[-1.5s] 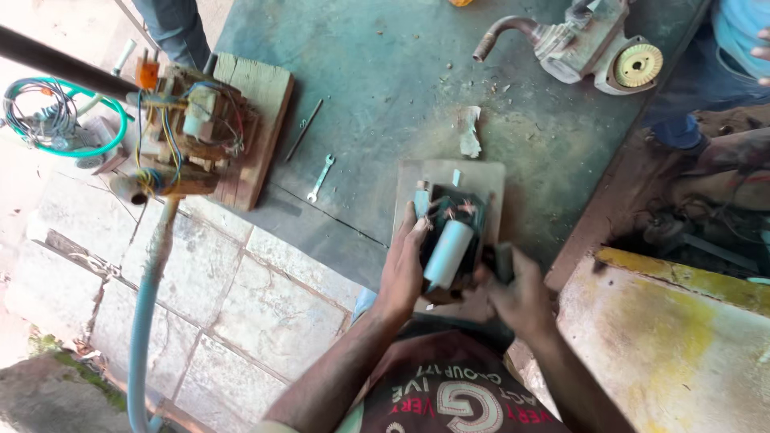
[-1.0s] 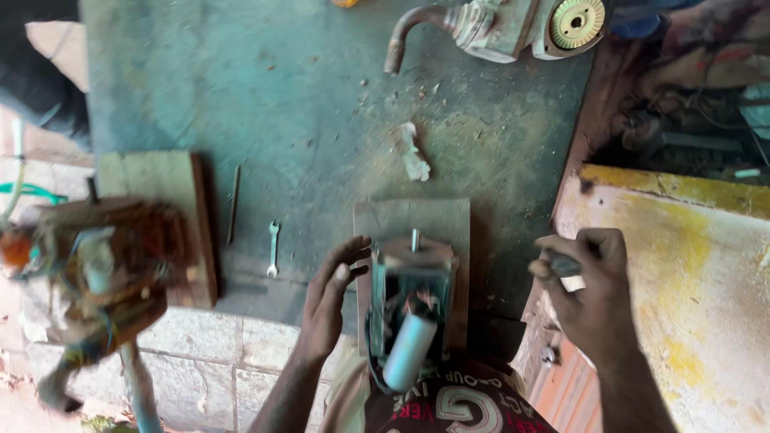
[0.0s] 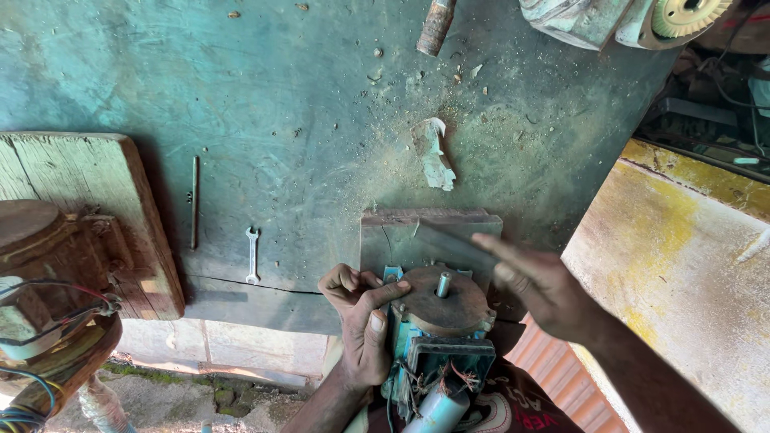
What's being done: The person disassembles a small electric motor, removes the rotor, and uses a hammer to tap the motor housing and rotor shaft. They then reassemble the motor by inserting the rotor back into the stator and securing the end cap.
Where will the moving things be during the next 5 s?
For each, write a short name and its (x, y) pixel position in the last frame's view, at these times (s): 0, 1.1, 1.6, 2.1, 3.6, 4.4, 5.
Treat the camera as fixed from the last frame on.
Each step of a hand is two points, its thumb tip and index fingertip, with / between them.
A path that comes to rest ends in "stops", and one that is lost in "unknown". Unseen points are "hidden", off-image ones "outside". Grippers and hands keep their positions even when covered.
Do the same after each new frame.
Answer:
small blue electric motor with capacitor: (438, 343) (439, 346) (438, 348) (437, 349) (414, 345) stops
short dark metal pipe: (463, 249) (502, 271) (432, 249) (486, 287) (452, 170) stops
small metal nut: (189, 196) (189, 196) (189, 196) (189, 196) hidden hidden (417, 218)
left hand: (377, 314)/(403, 288) (383, 318)/(410, 288) (379, 326)/(412, 296) (380, 323)/(412, 295) (208, 162)/(201, 159) (395, 310)/(409, 255) (342, 276)/(345, 237)
right hand: (496, 274)/(476, 244) (582, 277)/(559, 258) (492, 266)/(467, 242) (549, 298)/(527, 265) (539, 250)/(545, 233) (418, 310)/(391, 298) (396, 270)/(382, 255)

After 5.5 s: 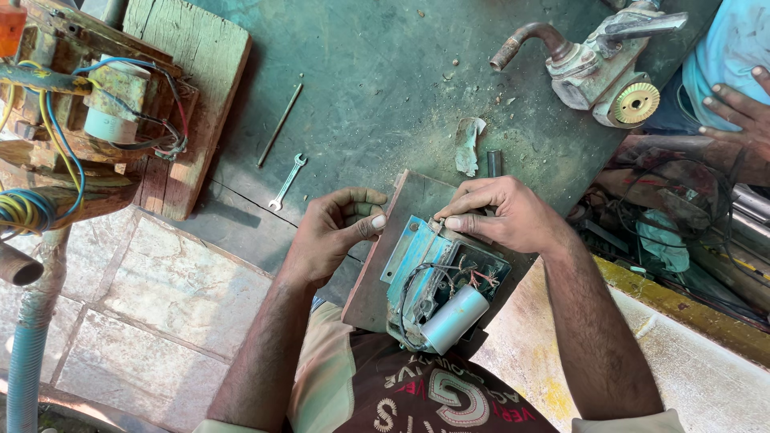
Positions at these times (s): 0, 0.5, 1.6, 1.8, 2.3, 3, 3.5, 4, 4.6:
small metal nut: (438, 224) (442, 226) hidden hidden hidden (428, 223) (436, 224) (466, 191) hidden
left hand: (383, 221)/(384, 202) (379, 219)/(380, 201) (375, 217)/(375, 200) (374, 217)/(374, 200) (374, 219)/(374, 201) (422, 224)/(423, 188) (414, 230)/(414, 194) (387, 217)/(383, 201) (374, 217)/(368, 202)
right hand: (449, 227)/(437, 217) (454, 230)/(445, 216) (441, 211)/(471, 222) (448, 195)/(460, 216) (465, 198)/(460, 219) (435, 233)/(421, 215) (449, 227)/(441, 211) (470, 192)/(465, 184) (465, 228)/(451, 218)

